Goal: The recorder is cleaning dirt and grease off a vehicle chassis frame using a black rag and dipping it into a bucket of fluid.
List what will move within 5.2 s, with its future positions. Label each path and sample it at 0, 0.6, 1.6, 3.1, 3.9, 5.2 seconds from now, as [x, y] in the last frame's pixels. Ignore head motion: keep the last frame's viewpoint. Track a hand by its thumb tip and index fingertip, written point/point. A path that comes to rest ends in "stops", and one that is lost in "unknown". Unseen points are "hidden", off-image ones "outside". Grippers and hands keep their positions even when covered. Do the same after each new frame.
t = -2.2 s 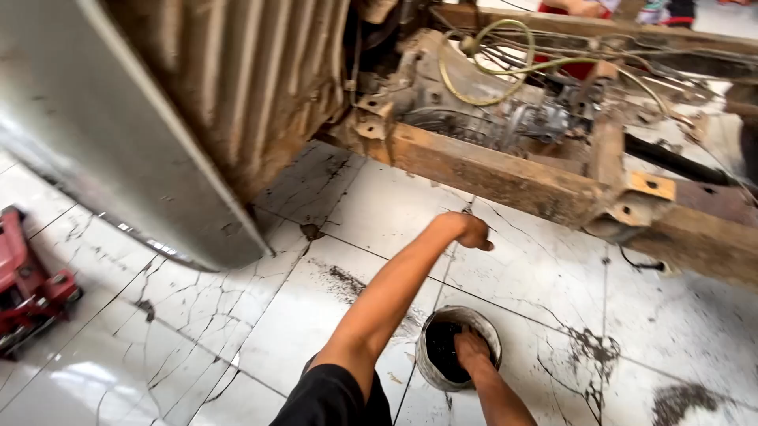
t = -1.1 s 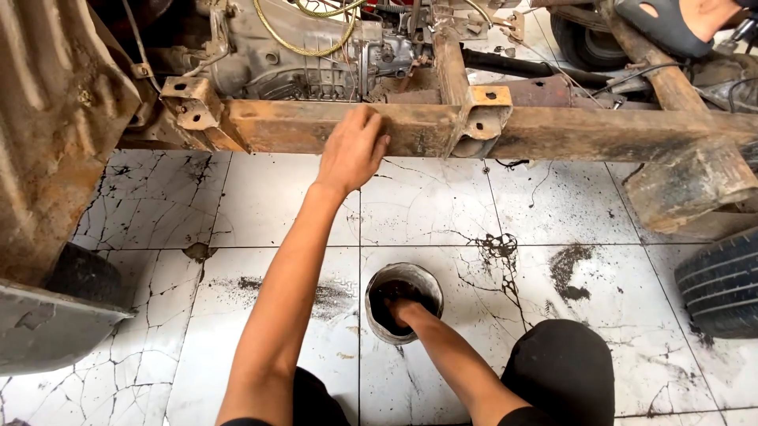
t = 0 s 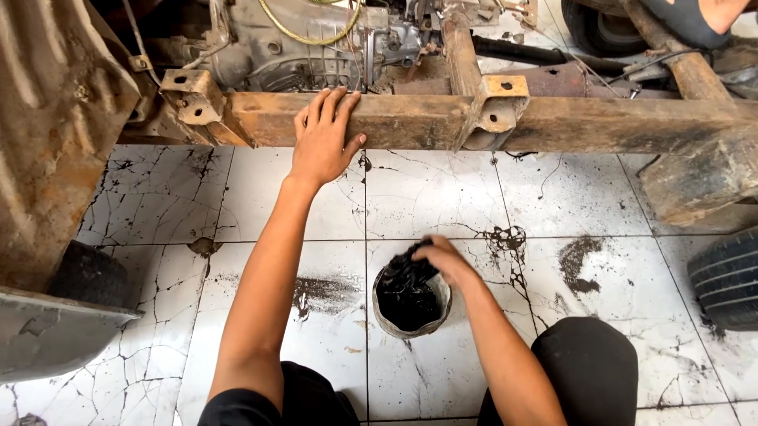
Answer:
black rag: [410, 267] [360, 92] [357, 151] hidden [383, 142] [370, 95]
left hand: [362, 139]/[354, 95] [341, 203]/[345, 188] [277, 247]/[273, 248] [379, 227]/[396, 267] [350, 120]/[358, 142] [278, 119]/[306, 140]
right hand: [411, 259]/[415, 256] [402, 122]/[364, 81] [360, 154]/[365, 150] [393, 289]/[399, 290] [364, 162]/[381, 119] [366, 114]/[359, 87]

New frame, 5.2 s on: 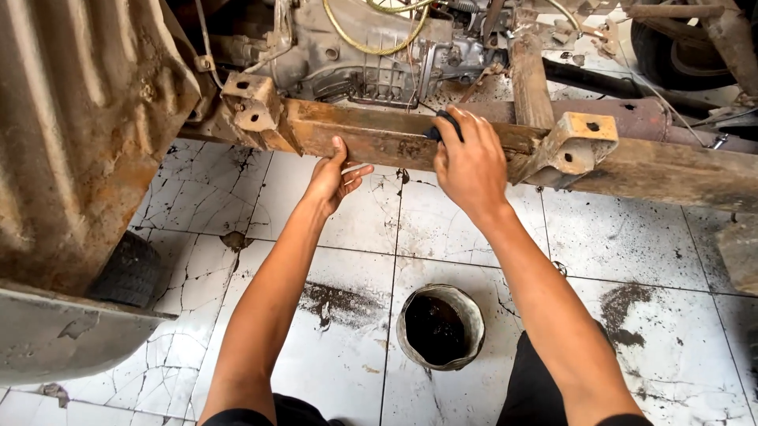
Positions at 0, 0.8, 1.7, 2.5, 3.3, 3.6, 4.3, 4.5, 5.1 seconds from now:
black rag: [444, 125] [290, 102] [297, 121] [329, 133] [296, 107] [311, 128] [335, 165] [393, 161] [294, 134]
left hand: [338, 135]/[360, 157] [341, 142]/[357, 156] [351, 149]/[356, 143] [301, 143]/[336, 152] [303, 143]/[336, 147] [299, 147]/[333, 150] [297, 151]/[328, 151] [288, 151]/[322, 152] [290, 146]/[316, 146]
right hand: [436, 144]/[433, 116] [299, 112]/[283, 91] [308, 152]/[295, 126] [336, 168]/[318, 144] [313, 142]/[294, 113] [328, 160]/[306, 137] [361, 180]/[345, 170] [417, 180]/[400, 171] [320, 162]/[300, 145]

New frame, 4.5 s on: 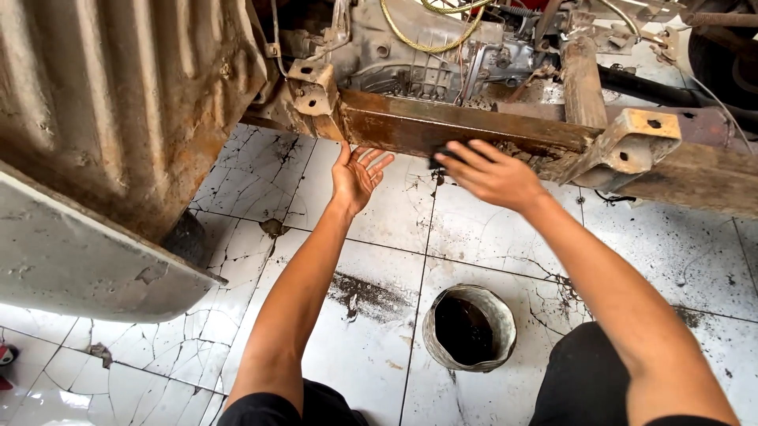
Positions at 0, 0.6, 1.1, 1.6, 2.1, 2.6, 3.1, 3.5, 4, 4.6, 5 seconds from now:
black rag: [442, 157] [354, 121] [415, 181] [380, 126] [311, 47] [337, 90] [351, 110] [335, 83] [342, 93] [366, 151] [412, 203]
left hand: [341, 140]/[370, 145] [342, 136]/[365, 139] [391, 163]/[422, 182] [392, 116]/[385, 113] [324, 69]/[308, 43] [340, 115]/[341, 104] [344, 139]/[357, 115] [340, 87]/[319, 51] [328, 75]/[335, 53] [356, 135]/[366, 117] [396, 169]/[401, 173]
right hand: [463, 177]/[448, 168] [374, 150]/[358, 132] [429, 199]/[416, 176] [459, 257]/[448, 209] [467, 283]/[446, 253] [474, 288]/[457, 261] [481, 293]/[462, 265] [475, 295]/[456, 267] [473, 284]/[456, 259] [471, 284]/[455, 257] [406, 227]/[413, 184]

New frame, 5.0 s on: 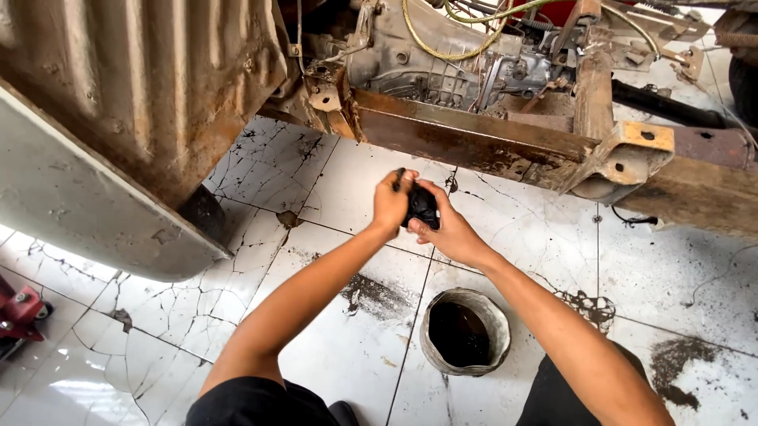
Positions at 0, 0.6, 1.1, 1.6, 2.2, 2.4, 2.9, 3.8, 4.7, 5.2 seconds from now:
black rag: [420, 205] [469, 234] [467, 289] [466, 320] [457, 323] [461, 331] [461, 317] [477, 335] [380, 133] [366, 107]
left hand: [409, 171]/[414, 176] [436, 244]/[439, 245] [475, 274]/[478, 273] [454, 326]/[460, 319] [459, 339]/[461, 323] [465, 341]/[457, 328] [476, 316]/[467, 311] [385, 256]/[381, 247] [389, 253]/[381, 249] [385, 259]/[379, 255]
right hand: [411, 226]/[421, 185] [463, 212]/[461, 216] [466, 355]/[455, 326] [470, 344]/[465, 320] [468, 340]/[469, 329] [471, 337]/[471, 332] [456, 327]/[468, 334] [476, 318]/[475, 326] [400, 152]/[385, 123] [386, 139]/[371, 105]

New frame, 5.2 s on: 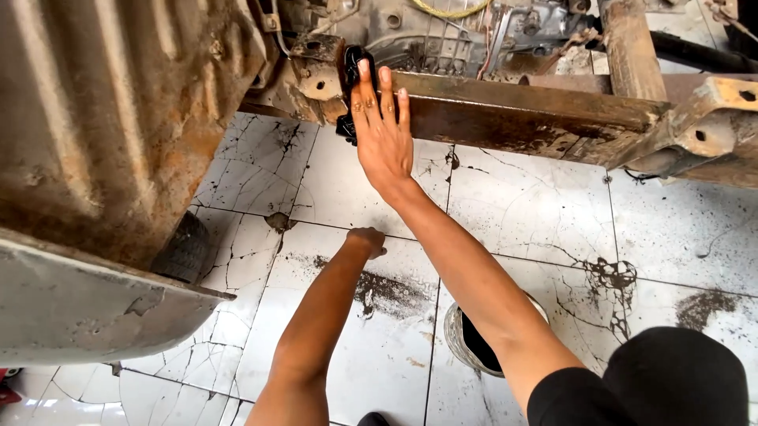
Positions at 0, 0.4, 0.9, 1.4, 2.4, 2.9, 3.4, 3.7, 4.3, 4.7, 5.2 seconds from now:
black rag: [353, 89] [375, 131] [343, 94] [349, 47] [324, 61] [373, 75] [371, 105] [366, 100] [374, 99] [384, 105] [364, 90]
left hand: [383, 252]/[374, 248] [384, 253]/[374, 248] [391, 230]/[384, 226] [339, 130]/[354, 129] [316, 80]/[304, 71] [326, 69]/[287, 37] [331, 69]/[294, 36] [333, 70]/[287, 37] [334, 72]/[290, 32] [334, 77]/[289, 33] [355, 73]/[347, 132]
right hand: [379, 125]/[358, 87] [409, 143]/[375, 114] [358, 124]/[353, 61] [371, 86]/[341, 23] [342, 65]/[308, 27] [356, 39]/[360, 31] [363, 81]/[353, 68] [375, 89]/[364, 73] [360, 65]/[345, 55] [361, 72]/[342, 59] [373, 82]/[350, 63]

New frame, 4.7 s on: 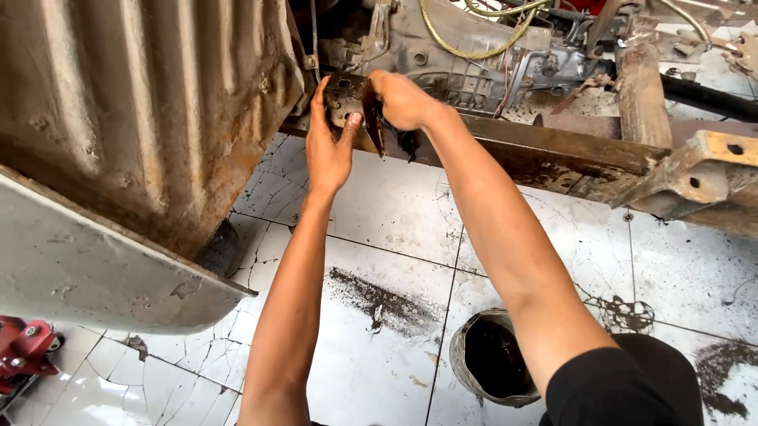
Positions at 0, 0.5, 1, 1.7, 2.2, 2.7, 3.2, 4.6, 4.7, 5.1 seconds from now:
black rag: [403, 135] [386, 122] [387, 126] [397, 149] [387, 158] [393, 142] [389, 185] [319, 132] [329, 150] [324, 141]
left hand: [357, 111]/[320, 75] [370, 114]/[363, 161] [342, 108]/[334, 139] [348, 112]/[328, 121] [347, 115]/[328, 121] [345, 113]/[327, 120] [369, 163]/[380, 180] [332, 141]/[324, 135] [338, 153]/[333, 152] [338, 150]/[336, 150]
right hand: [384, 105]/[367, 94] [393, 115]/[374, 97] [390, 114]/[375, 97] [394, 164]/[379, 136] [398, 169]/[374, 135] [410, 183]/[380, 132] [406, 198]/[386, 169] [498, 306]/[478, 276] stops

